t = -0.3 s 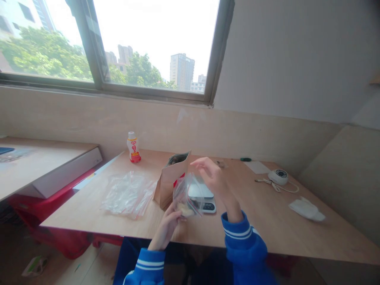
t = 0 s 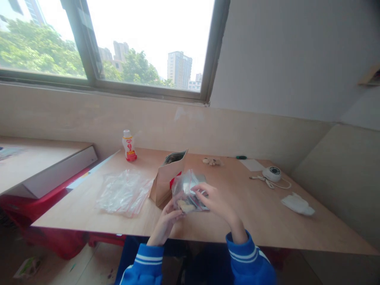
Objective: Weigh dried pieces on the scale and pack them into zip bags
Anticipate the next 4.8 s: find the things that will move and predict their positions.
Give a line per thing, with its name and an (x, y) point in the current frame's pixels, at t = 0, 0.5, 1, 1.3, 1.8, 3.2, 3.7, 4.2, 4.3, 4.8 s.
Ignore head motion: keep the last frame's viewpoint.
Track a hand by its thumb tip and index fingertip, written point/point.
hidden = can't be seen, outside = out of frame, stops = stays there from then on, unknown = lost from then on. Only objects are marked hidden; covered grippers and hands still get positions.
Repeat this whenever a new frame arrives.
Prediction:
brown paper pouch with red label: (167, 179) (167, 179) (167, 179) (167, 179) (167, 179) (167, 179) (167, 179) (167, 171) (169, 168) (171, 169)
small clear zip bag: (189, 194) (192, 197) (188, 193) (186, 195) (184, 198) (126, 191) hidden hidden hidden hidden
small clear zip bag: (212, 162) (212, 162) (212, 162) (212, 162) (212, 162) (211, 161) (212, 166) (234, 178) (234, 184) (213, 207)
pale dried slice with dark rind: (187, 206) (192, 204) (199, 196) (215, 162) hidden hidden hidden hidden hidden hidden
round pale dried slice with dark rim: hidden hidden hidden hidden hidden hidden hidden (233, 174) (232, 181) (210, 204)
left hand: (182, 210)/(183, 194) (186, 208)/(184, 195) (184, 206)/(182, 195) (183, 207)/(181, 196) (181, 207)/(180, 197) (111, 196)/(103, 188) (133, 191)/(128, 179) (161, 185)/(150, 174) (161, 183)/(153, 171) (170, 191)/(168, 187)
right hand: (198, 192)/(193, 193) (192, 209)/(190, 200) (201, 195)/(199, 193) (217, 165)/(216, 161) (177, 160)/(172, 162) (207, 168)/(207, 162) (216, 169)/(215, 171) (250, 164)/(250, 166) (249, 169)/(248, 172) (225, 189)/(222, 191)

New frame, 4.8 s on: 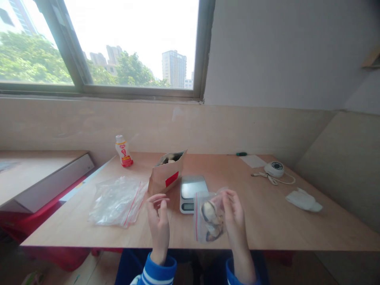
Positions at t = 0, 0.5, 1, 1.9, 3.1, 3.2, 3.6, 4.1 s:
small clear zip bag: (210, 216) (213, 225) (192, 219) (193, 200) (199, 211) (194, 207) (192, 207) (188, 207)
round pale dried slice with dark rim: (208, 211) (213, 214) (205, 208) (192, 197) (194, 208) (189, 205) stops
left hand: (164, 199)/(162, 195) (205, 229)/(203, 240) (195, 214)/(192, 226) (197, 217)/(191, 228) (189, 208)/(194, 200) (185, 206)/(188, 199) (184, 207)/(188, 202) (182, 206)/(184, 200)
right hand: (223, 193)/(221, 195) (222, 196)/(221, 198) (197, 211)/(192, 212) (196, 209)/(195, 213) (211, 200)/(208, 199) (213, 200)/(213, 197) (200, 205)/(195, 201) (190, 213)/(189, 200)

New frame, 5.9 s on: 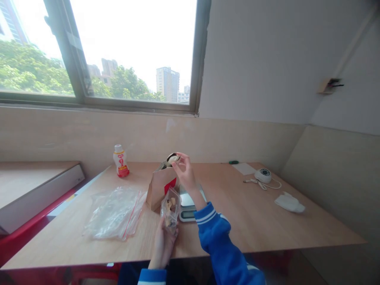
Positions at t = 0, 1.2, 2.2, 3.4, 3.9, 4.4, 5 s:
small clear zip bag: (170, 210) (174, 212) (174, 211) (176, 214) (175, 226) (174, 220) (161, 222)
tan dried piece: (172, 203) (179, 204) (173, 169) hidden hidden hidden hidden
tan dried slice with dark edge: (170, 222) (173, 224) (173, 223) (177, 226) (177, 234) (205, 198) (172, 166)
left hand: (168, 215)/(171, 208) (171, 212)/(174, 204) (164, 211)/(171, 204) (172, 215)/(168, 210) (169, 221)/(169, 222) (165, 219)/(164, 220) (153, 222)/(151, 224)
right hand: (174, 163)/(177, 154) (179, 208)/(179, 192) (183, 168)/(176, 162) (181, 216)/(177, 210) (173, 229)/(173, 220) (205, 204)/(210, 197) (176, 167)/(171, 166)

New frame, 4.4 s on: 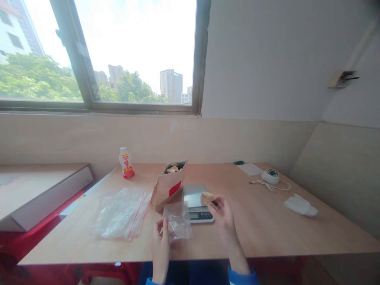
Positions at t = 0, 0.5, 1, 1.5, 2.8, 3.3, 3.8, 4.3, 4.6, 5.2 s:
small clear zip bag: (177, 221) (164, 223) (171, 218) (193, 214) (127, 211) (126, 211) hidden hidden hidden hidden
tan dried slice with dark edge: (208, 199) (174, 166) hidden hidden hidden hidden hidden hidden hidden hidden
left hand: (168, 219)/(167, 221) (156, 223)/(155, 224) (163, 215)/(162, 216) (182, 214)/(181, 210) (125, 211)/(127, 201) (126, 213)/(120, 202) (109, 213)/(114, 207) (146, 220)/(151, 217) (172, 219)/(173, 218) (171, 222)/(174, 219)
right hand: (208, 205)/(213, 198) (178, 168)/(173, 167) (189, 163)/(179, 163) (206, 203)/(197, 205) (167, 195)/(164, 194) (170, 211)/(167, 214) (221, 211)/(216, 213) (211, 217)/(205, 212) (208, 219)/(203, 214) (205, 216)/(203, 219)

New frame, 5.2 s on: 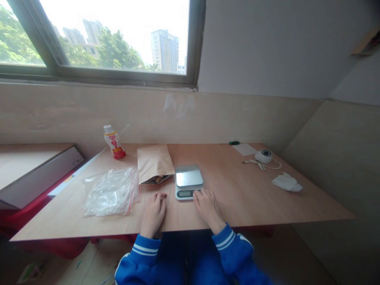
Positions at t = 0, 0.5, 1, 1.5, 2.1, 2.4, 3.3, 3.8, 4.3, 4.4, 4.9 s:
brown curved dried pieces: hidden hidden hidden hidden hidden (160, 180) (188, 170) stops
pale tan dried pieces: hidden hidden hidden hidden hidden (158, 188) (155, 193) (155, 193) (159, 191) (164, 186) (192, 175)
left hand: (164, 201)/(167, 198) (164, 201)/(168, 198) (165, 200)/(167, 198) (163, 186)/(153, 180) (162, 181)/(154, 182) (162, 187)/(153, 187) (187, 175)/(182, 171) (171, 183)/(167, 176) (161, 193)/(156, 188) (168, 189)/(164, 182) (199, 180)/(198, 173)
right hand: (197, 195)/(195, 197) (215, 190)/(211, 186) (215, 191)/(210, 192) stops

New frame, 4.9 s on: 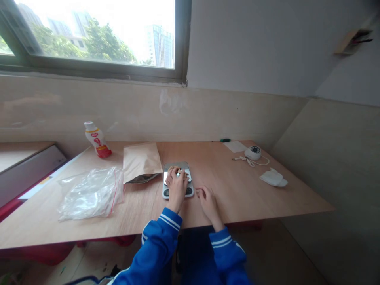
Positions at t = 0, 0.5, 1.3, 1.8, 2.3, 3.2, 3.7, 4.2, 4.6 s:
brown dried slice: hidden hidden hidden hidden hidden (161, 182) (171, 175) stops
left hand: (186, 178)/(186, 171) (150, 181)/(152, 174) (149, 178)/(142, 178) (151, 176)/(139, 177) (151, 178)/(141, 179) (166, 182)/(158, 177) (175, 175)/(167, 172) (184, 181)/(188, 176) (142, 184)/(141, 178)

